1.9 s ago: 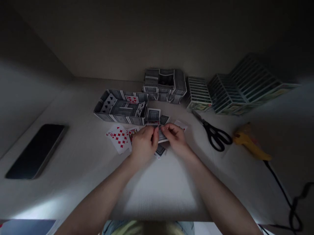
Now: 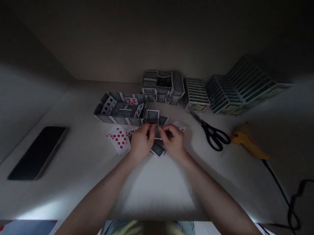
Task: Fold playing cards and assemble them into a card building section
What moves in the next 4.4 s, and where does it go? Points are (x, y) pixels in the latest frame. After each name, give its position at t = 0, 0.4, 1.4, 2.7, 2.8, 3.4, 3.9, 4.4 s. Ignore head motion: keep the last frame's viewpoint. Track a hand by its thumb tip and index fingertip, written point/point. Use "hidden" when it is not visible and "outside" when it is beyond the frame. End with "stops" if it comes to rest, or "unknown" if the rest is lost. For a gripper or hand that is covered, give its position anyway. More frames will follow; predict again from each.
folded playing card with dark patterned back: (158, 133) (158, 134) (161, 129) (150, 130) (150, 130) hidden hidden hidden
red face playing card: (131, 134) (131, 134) (131, 134) (136, 139) (138, 140) (153, 131) (156, 130) (157, 129)
left hand: (154, 127)/(154, 131) (155, 127)/(155, 133) (160, 131)/(155, 140) (135, 152)/(134, 132) (137, 153)/(138, 133) (156, 147)/(152, 123) (157, 146)/(153, 124) (156, 137)/(151, 130)
right hand: (161, 129)/(161, 134) (161, 132)/(161, 137) (167, 123)/(165, 129) (170, 122)/(168, 121) (169, 123)/(167, 122) (157, 149)/(155, 120) (157, 147)/(155, 123) (155, 138)/(156, 128)

